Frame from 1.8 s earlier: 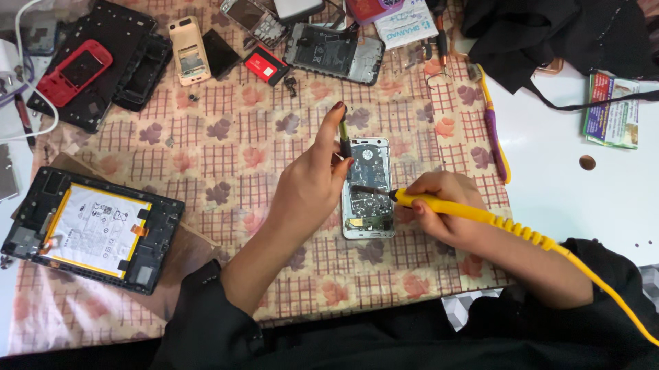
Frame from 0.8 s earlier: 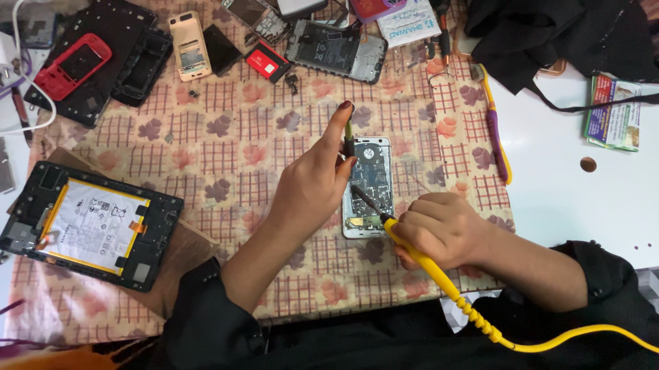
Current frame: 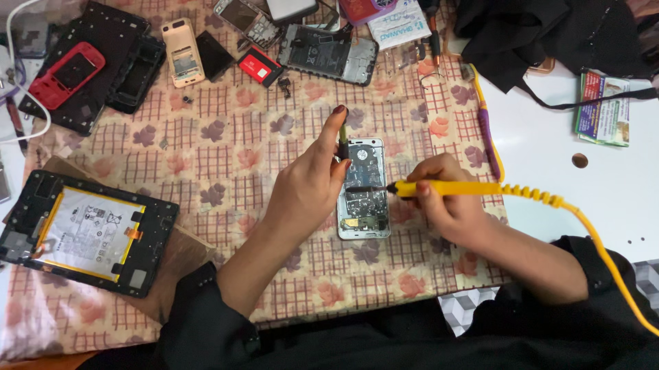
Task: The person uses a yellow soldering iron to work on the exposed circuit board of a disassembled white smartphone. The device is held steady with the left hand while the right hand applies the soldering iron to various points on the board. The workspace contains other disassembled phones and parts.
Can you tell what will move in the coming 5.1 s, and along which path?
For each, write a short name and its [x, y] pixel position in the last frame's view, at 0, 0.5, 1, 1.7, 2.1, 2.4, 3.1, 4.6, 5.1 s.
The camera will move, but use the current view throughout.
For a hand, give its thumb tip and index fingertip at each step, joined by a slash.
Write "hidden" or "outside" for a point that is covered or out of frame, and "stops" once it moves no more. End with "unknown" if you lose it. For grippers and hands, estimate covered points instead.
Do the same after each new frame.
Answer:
yellow soldering iron: [455, 188] [451, 207] [442, 230] [450, 203] [444, 212] [435, 234] [417, 256] [427, 241] [423, 247]
right hand: [421, 183]/[418, 177] [405, 200]/[411, 190] [398, 217]/[407, 203] [409, 200]/[412, 186] [403, 205]/[411, 193] [394, 220]/[403, 205] [381, 238]/[394, 223] [392, 226]/[404, 211] [389, 233]/[399, 215]

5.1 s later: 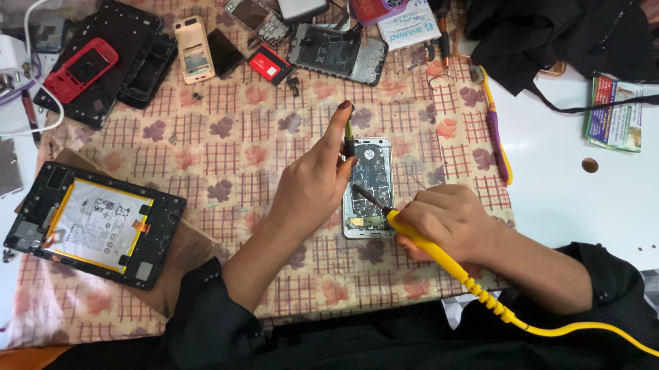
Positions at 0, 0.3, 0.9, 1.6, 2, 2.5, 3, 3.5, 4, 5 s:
yellow soldering iron: [430, 249] [431, 247] [430, 250] [439, 237] [454, 209] [446, 219] [446, 221] [442, 225] [446, 216] [452, 209]
right hand: [396, 234]/[407, 215] [396, 233]/[405, 214] [392, 236]/[403, 218] [397, 221]/[407, 208] [416, 205]/[421, 190] [409, 213]/[414, 193] [408, 211]/[415, 194] [404, 213]/[409, 196] [411, 213]/[415, 193] [410, 202]/[418, 191]

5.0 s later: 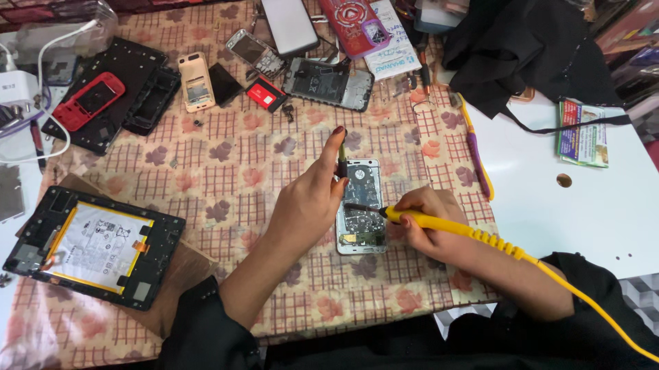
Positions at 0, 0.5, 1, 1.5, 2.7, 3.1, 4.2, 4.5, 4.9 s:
yellow soldering iron: [438, 223] [434, 228] [441, 220] [432, 234] [426, 236] stops
right hand: [398, 217]/[405, 207] [396, 223]/[403, 208] [404, 213]/[410, 200] [396, 228]/[404, 212] stops

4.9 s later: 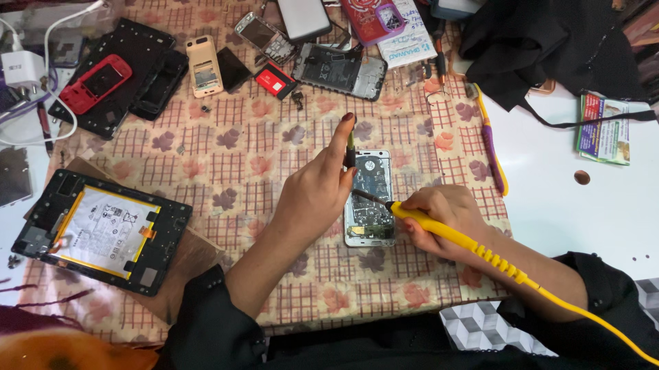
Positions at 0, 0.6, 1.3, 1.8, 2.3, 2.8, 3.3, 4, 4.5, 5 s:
yellow soldering iron: [439, 228] [441, 222] [452, 210] [450, 212] [450, 209] [496, 163] [478, 159] [462, 192] [459, 198] [467, 184]
right hand: [404, 222]/[415, 204] [405, 217]/[414, 201] [414, 205]/[420, 192] [412, 206]/[417, 191] [411, 202]/[419, 190] [455, 154]/[461, 150] [440, 152]/[441, 156] [420, 179]/[426, 174] [418, 184]/[425, 180] [424, 174]/[432, 168]

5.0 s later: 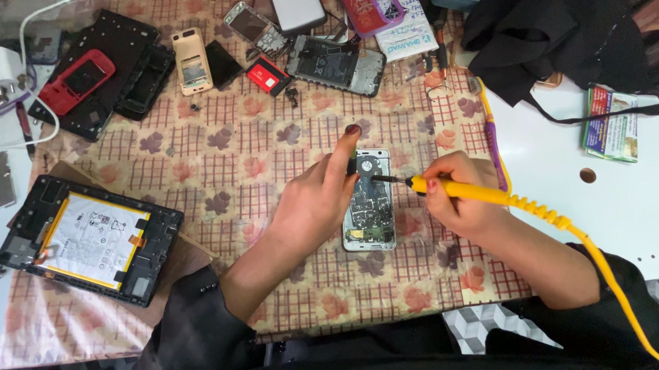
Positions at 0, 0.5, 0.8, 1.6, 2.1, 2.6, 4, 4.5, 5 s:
yellow soldering iron: [471, 191] [468, 196] [475, 191] [460, 217] [473, 192] [468, 209] [463, 213] [463, 206] [467, 203]
green and black screwdriver: [352, 159] [351, 159] [349, 159] [355, 161] [358, 167] stops
left hand: [355, 181]/[348, 131] [356, 180]/[341, 132] [353, 175]/[339, 137] [356, 182]/[349, 138] [358, 185]/[354, 143] [355, 188]/[353, 144] [357, 192]/[351, 145] [358, 192]/[357, 149] [357, 189]/[356, 142]
right hand: [425, 180]/[433, 173] [423, 183]/[430, 177] [430, 178]/[437, 171] [417, 200]/[425, 190] [431, 181]/[436, 174] [424, 195]/[430, 187] [419, 198]/[428, 190] [421, 195]/[427, 188] [423, 188]/[428, 183]

